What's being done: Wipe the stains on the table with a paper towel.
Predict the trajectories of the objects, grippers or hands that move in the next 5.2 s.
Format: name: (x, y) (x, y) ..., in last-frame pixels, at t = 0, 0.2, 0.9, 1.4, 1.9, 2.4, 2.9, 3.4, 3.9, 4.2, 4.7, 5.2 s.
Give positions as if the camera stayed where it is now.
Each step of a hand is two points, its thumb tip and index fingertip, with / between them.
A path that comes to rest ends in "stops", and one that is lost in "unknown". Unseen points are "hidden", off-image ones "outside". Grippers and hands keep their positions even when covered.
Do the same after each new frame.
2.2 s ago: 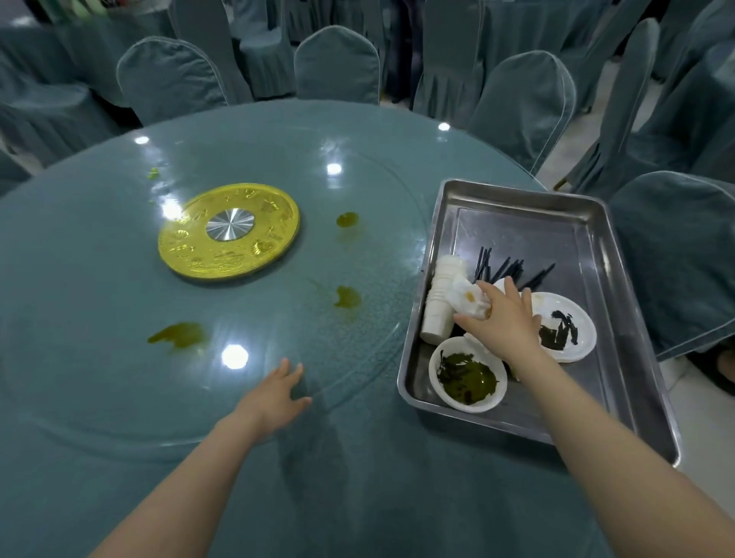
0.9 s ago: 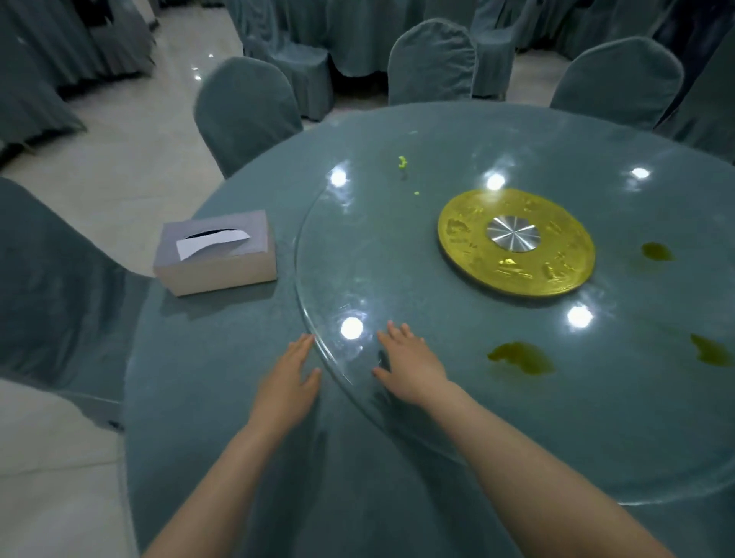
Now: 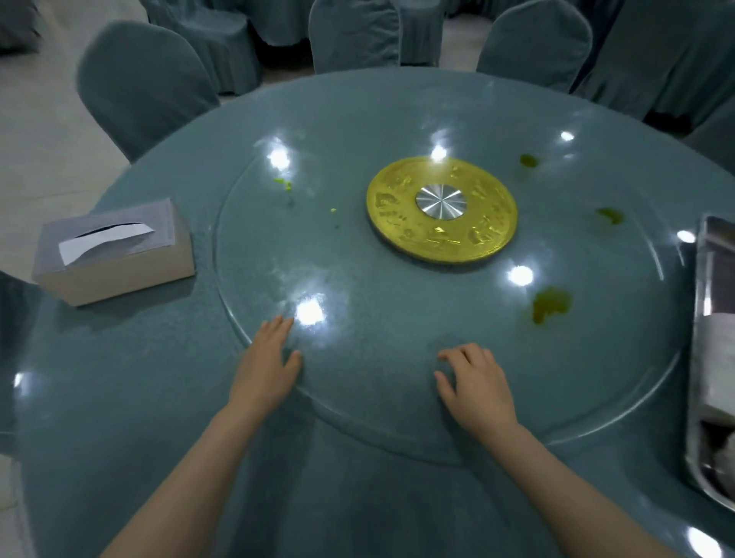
small green vegetable scraps: (284, 184) (284, 184) (284, 184) (284, 184) (357, 325) (367, 334) (414, 335) hidden hidden hidden outside outside
small green vegetable scrap: hidden hidden hidden (353, 333) (353, 333) (353, 333) (353, 333) (370, 349) (388, 352) (407, 356) (700, 435) outside
left hand: (294, 349)/(288, 314) (302, 345)/(293, 309) (320, 350)/(272, 284) (371, 383)/(309, 311) (370, 392)/(320, 318) (369, 384)/(323, 315) (349, 359)/(355, 348) (363, 350)/(362, 347) (382, 347)/(378, 348) (394, 349)/(394, 350) (635, 424)/(643, 426) outside
right hand: (438, 375)/(443, 359) (440, 356)/(448, 327) (402, 300)/(420, 267) (370, 332)/(381, 298) (358, 328)/(362, 316) (371, 341)/(363, 339) (421, 339)/(412, 326) (392, 310)/(387, 311) (427, 336)/(430, 339) (492, 372)/(493, 375) (731, 469)/(728, 457) outside

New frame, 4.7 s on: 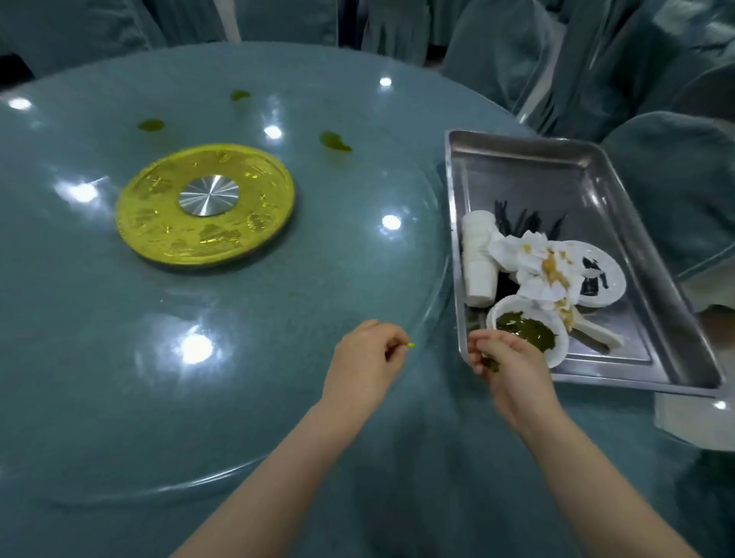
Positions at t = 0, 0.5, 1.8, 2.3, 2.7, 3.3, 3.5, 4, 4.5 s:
small green vegetable scraps: (490, 362) (550, 334) hidden hidden hidden hidden hidden hidden hidden
small green vegetable scrap: (410, 345) (556, 318) hidden hidden hidden hidden hidden hidden hidden
left hand: (400, 347)/(406, 345) (527, 334)/(528, 318) outside outside outside outside outside outside outside
right hand: (477, 346)/(468, 339) (561, 309)/(544, 306) (77, 420)/(77, 371) (30, 424)/(29, 366) (29, 424)/(23, 364) (35, 425)/(26, 366) (36, 425)/(28, 367) (22, 428)/(28, 363) outside

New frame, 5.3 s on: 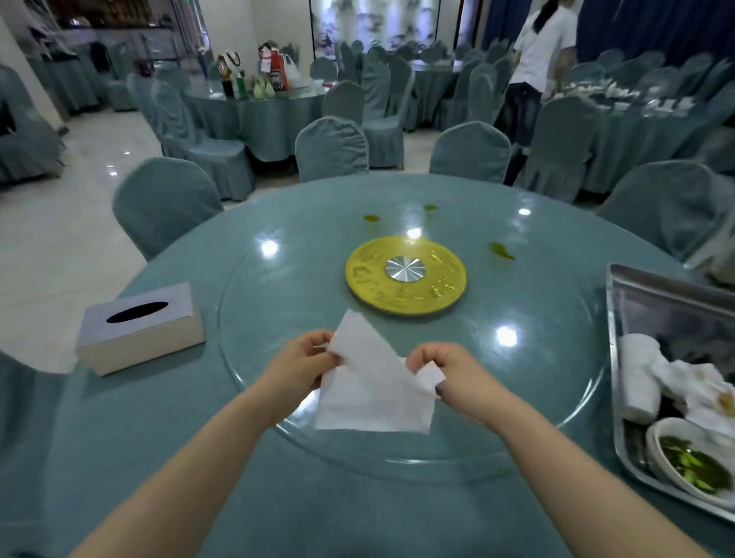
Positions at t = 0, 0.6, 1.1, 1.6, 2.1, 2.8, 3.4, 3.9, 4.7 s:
white paper towel: (373, 385) (462, 402) (503, 383) (402, 394) (470, 368) (464, 371) (408, 337) (402, 336) (395, 331)
left hand: (339, 364)/(349, 355) (383, 391)/(385, 373) (385, 434)/(348, 385) (341, 396)/(326, 364) (377, 399)/(363, 360) (373, 401)/(339, 347) (332, 390)/(315, 335) stops
right hand: (415, 379)/(399, 376) (469, 405)/(466, 398) (519, 425)/(491, 381) (423, 432)/(387, 405) (494, 399)/(471, 374) (465, 377)/(472, 371) (424, 344)/(418, 335) (414, 342)/(411, 344) (414, 343)/(404, 337)

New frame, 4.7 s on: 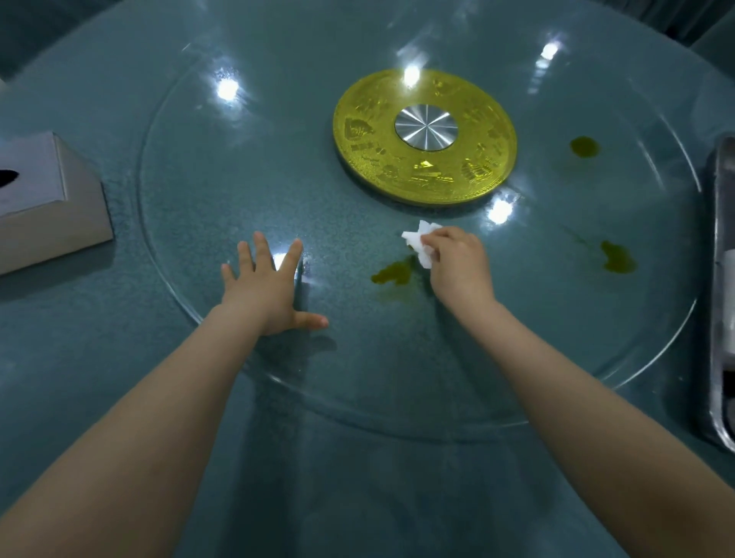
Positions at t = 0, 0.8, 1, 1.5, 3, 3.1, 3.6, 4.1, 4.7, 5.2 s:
white paper towel: (423, 242) (378, 305) (388, 275) (352, 321) (533, 363) (552, 371) (604, 387) (513, 322) (452, 351) (439, 205)
left hand: (328, 322)/(294, 237) (336, 325)/(299, 239) (339, 326)/(301, 241) (329, 321)/(295, 236) (346, 323)/(297, 273) (341, 320)/(291, 271) (451, 372)/(406, 292) (442, 392)/(387, 300) (389, 387)/(352, 287) (366, 382)/(337, 280)
right hand: (441, 253)/(425, 241) (405, 323)/(381, 305) (409, 291)/(390, 276) (374, 344)/(353, 336) (525, 364)/(515, 340) (543, 365)/(542, 342) (592, 383)/(592, 359) (539, 343)/(519, 324) (483, 382)/(461, 371) (456, 218)/(437, 208)

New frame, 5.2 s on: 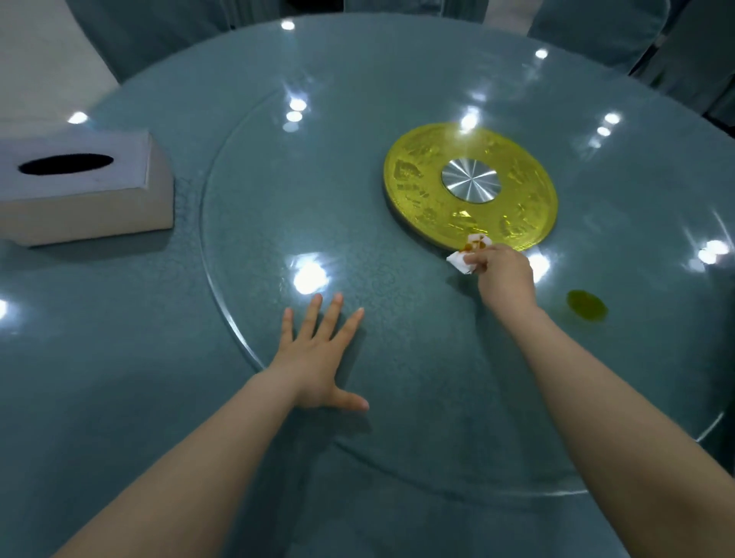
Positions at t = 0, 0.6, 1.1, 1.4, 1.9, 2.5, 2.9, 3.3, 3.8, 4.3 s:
white paper towel: (470, 254) (456, 223) (394, 359) (461, 391) (539, 281) (484, 297) (495, 255) (414, 339) (504, 233) (389, 332)
left hand: (366, 410)/(359, 306) (330, 386)/(337, 286) (282, 339)/(305, 258) (268, 305)/(307, 263) (401, 374)/(356, 285) (351, 351)/(327, 259) (337, 340)/(321, 251) (338, 340)/(321, 251) (344, 345)/(324, 255) (344, 345)/(325, 256)
right hand: (484, 270)/(467, 257) (473, 242)/(452, 230) (417, 380)/(392, 372) (491, 427)/(464, 412) (555, 302)/(535, 287) (496, 319)/(483, 305) (494, 265)/(487, 258) (429, 370)/(408, 354) (516, 254)/(499, 235) (409, 353)/(388, 343)

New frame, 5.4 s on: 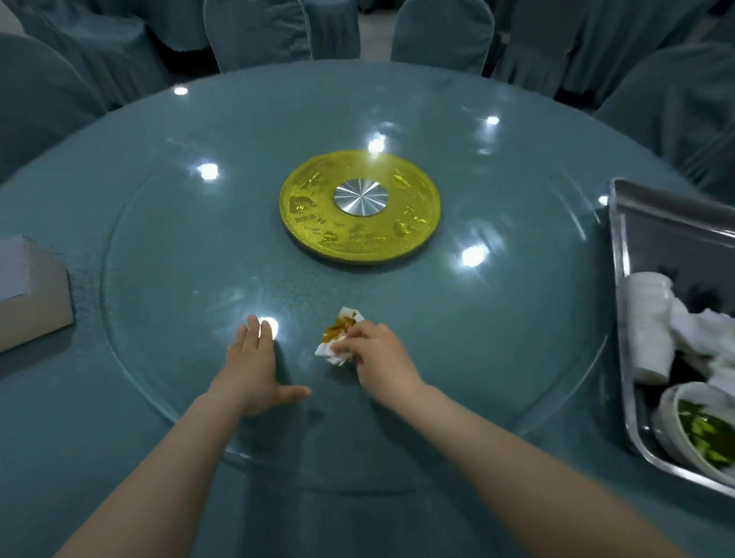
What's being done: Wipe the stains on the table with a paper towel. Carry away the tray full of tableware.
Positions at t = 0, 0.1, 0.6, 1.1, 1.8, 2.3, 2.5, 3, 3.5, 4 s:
white paper towel: (339, 336) (352, 361) (547, 368) outside outside stops
left hand: (313, 389)/(261, 315) (315, 397)/(269, 318) (362, 371)/(329, 313) (611, 398)/(602, 337) (638, 424)/(615, 415) (622, 455)/(621, 444) (615, 491)/(611, 479) (618, 466)/(599, 427) (629, 502)/(646, 440) outside
right hand: (361, 357)/(337, 347) (377, 381)/(350, 373) (577, 392)/(549, 371) outside outside outside outside outside outside outside

